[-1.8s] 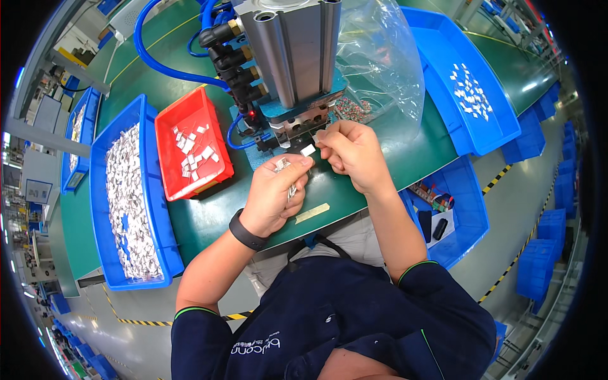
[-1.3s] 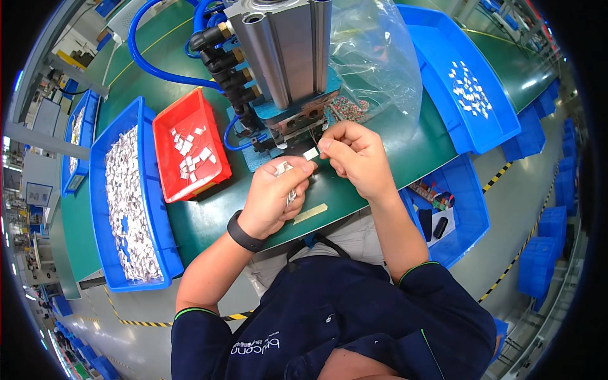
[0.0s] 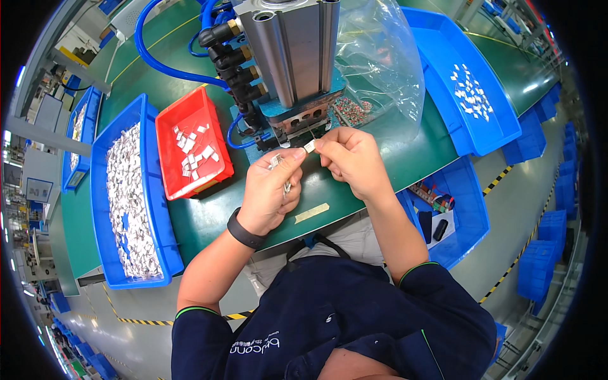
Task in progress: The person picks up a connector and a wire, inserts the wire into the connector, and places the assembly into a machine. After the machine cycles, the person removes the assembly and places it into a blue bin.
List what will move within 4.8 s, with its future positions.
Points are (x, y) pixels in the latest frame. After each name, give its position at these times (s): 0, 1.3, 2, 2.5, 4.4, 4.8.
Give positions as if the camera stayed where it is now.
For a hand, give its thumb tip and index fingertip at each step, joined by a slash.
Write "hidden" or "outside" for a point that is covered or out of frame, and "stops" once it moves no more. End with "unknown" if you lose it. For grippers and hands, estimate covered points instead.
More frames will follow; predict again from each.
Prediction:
white connector with wire: (310, 146) (312, 154) (318, 165) (315, 160) hidden (307, 145)
left hand: (297, 155)/(303, 156) (304, 159)/(308, 160) (307, 167)/(309, 168) (303, 164)/(307, 167) (295, 154)/(299, 157) unknown

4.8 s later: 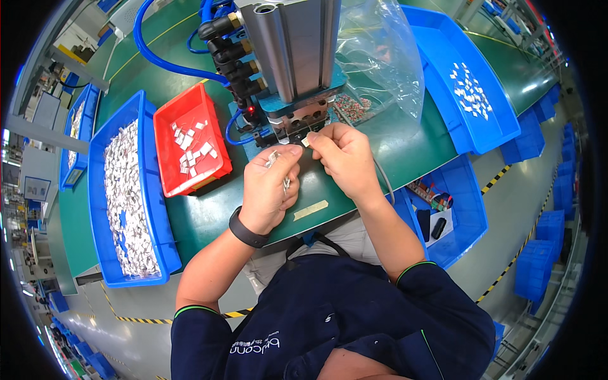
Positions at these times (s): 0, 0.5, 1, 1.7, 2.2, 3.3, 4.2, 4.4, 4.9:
white connector with wire: hidden hidden hidden (318, 144) (305, 164) (306, 141) hidden hidden hidden
white connector with wire: hidden hidden hidden hidden hidden hidden hidden (291, 158) (300, 194)
right hand: (312, 136)/(314, 147) (315, 149)/(312, 151) (323, 143)/(318, 138) (323, 144)/(321, 142) (312, 154)/(312, 156) (315, 135)/(312, 142) (328, 141)/(323, 147) (310, 152)/(303, 158) (320, 152)/(317, 154)

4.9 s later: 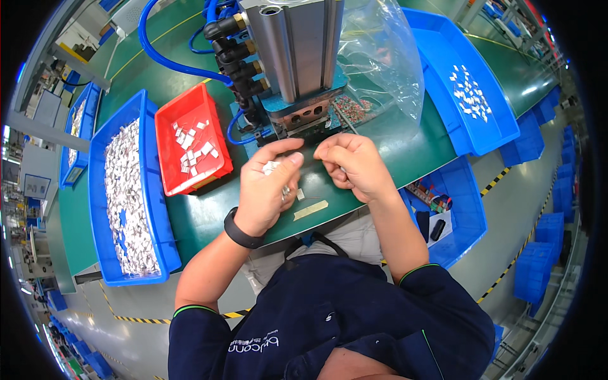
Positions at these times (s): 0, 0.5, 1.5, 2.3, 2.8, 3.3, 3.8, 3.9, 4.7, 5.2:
bunch of white wired connectors: (275, 174) (228, 194) (281, 160) (279, 165) (278, 168) (283, 170) (284, 176) stops
white connector with wire: (300, 194) (306, 182) (319, 157) (307, 143) (308, 146) hidden hidden hidden hidden hidden
white connector with wire: hidden hidden hidden hidden hidden hidden (310, 157) (313, 160) (302, 144) (301, 142)
left hand: (296, 158)/(300, 143) (238, 164)/(245, 158) (308, 149)/(307, 152) unknown
right hand: (320, 153)/(317, 155) (306, 197)/(305, 185) (321, 152)/(318, 145) (315, 137)/(319, 145) (314, 137)/(315, 139) (316, 151)/(309, 151) (319, 144)/(318, 147) (319, 142)/(320, 147) (310, 140)/(313, 147) (311, 137)/(315, 147)

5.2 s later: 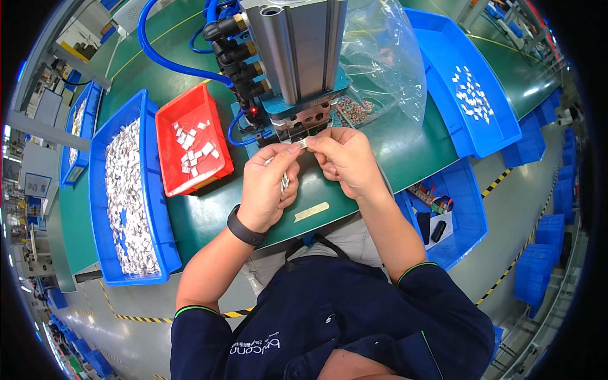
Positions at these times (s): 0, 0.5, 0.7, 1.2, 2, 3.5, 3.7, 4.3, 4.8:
small bunch of white connectors: hidden hidden (336, 167) (320, 167) hidden hidden hidden hidden hidden
white connector with wire: hidden hidden hidden hidden (304, 150) (311, 156) (308, 145) (305, 143) (316, 156)
left hand: (292, 148)/(298, 153) (301, 155)/(303, 157) (289, 144)/(303, 149) (276, 134)/(312, 146) (294, 150)/(302, 153) (301, 153)/(304, 157) (290, 149)/(293, 153) (285, 156)/(294, 153) (286, 159)/(293, 154)
right hand: (312, 138)/(317, 149) (314, 147)/(312, 145) (320, 145)/(318, 144) (290, 174)/(287, 162) (315, 146)/(314, 154) (318, 150)/(319, 150) (316, 140)/(319, 145) (312, 138)/(316, 145) (320, 146)/(322, 144)

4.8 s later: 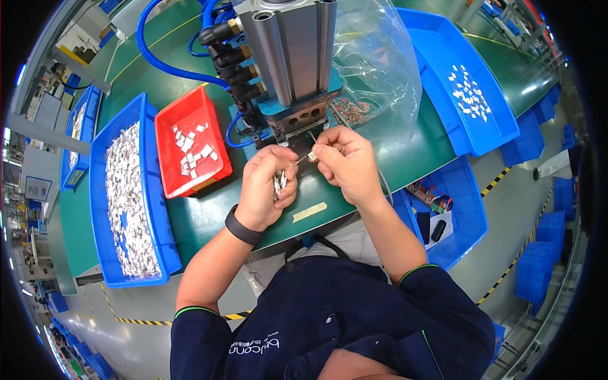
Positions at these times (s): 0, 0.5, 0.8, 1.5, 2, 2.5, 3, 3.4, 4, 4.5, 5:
bunch of white wired connectors: (280, 181) (282, 184) (284, 183) (284, 183) (283, 181) (281, 181) (282, 181) (284, 180) (283, 181) (292, 194) (292, 185)
small bunch of white connectors: hidden (326, 178) (329, 177) (331, 174) (331, 165) (332, 156) (332, 157) hidden hidden hidden hidden
white connector with wire: hidden hidden (298, 164) (302, 159) (304, 151) (308, 140) (308, 141) (305, 161) (323, 155) hidden hidden
left hand: (283, 160)/(290, 156) (287, 162)/(290, 154) (289, 160)/(292, 157) (291, 153)/(301, 159) (290, 153)/(295, 156) (287, 153)/(293, 157) (288, 153)/(295, 158) (292, 154)/(295, 156) (282, 157)/(297, 149) (309, 166)/(313, 174) (312, 166)/(314, 172)
right hand: (317, 147)/(318, 145) (304, 155)/(303, 160) (306, 150)/(308, 159) (306, 148)/(308, 155) (312, 146)/(315, 152) (317, 132)/(321, 142) (317, 133)/(322, 144) (307, 151)/(312, 157) (300, 157)/(299, 159) (312, 152)/(312, 157) (313, 146)/(312, 153)

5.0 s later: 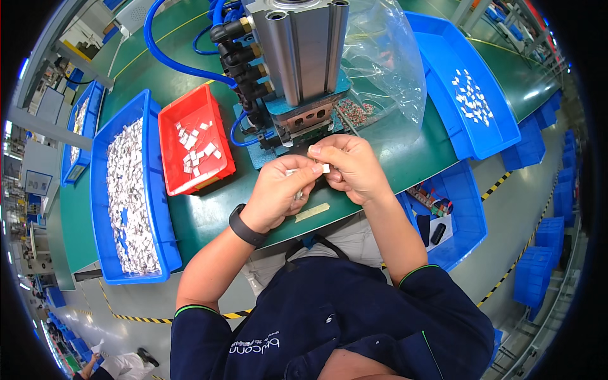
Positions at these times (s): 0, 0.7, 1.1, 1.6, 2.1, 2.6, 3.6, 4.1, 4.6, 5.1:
bunch of white wired connectors: (295, 185) (284, 179) (285, 179) (287, 180) (285, 179) (290, 184) (290, 180) stops
small bunch of white connectors: hidden (338, 158) (336, 158) (342, 154) (335, 174) (329, 180) hidden hidden hidden hidden
white connector with wire: (325, 168) (313, 141) (312, 140) (310, 155) hidden hidden hidden hidden hidden hidden
white connector with wire: hidden hidden hidden hidden hidden hidden (311, 161) (305, 147) (304, 145) (308, 152)
left hand: (315, 166)/(317, 173) (287, 151)/(295, 156) unknown
right hand: (317, 146)/(315, 153) (322, 133)/(327, 145) (321, 132)/(325, 146) (317, 150)/(318, 155) (321, 149)/(317, 154) (304, 187)/(301, 177) (317, 160)/(314, 164) (313, 142)/(314, 152) (312, 139)/(313, 150) (315, 143)/(313, 146)

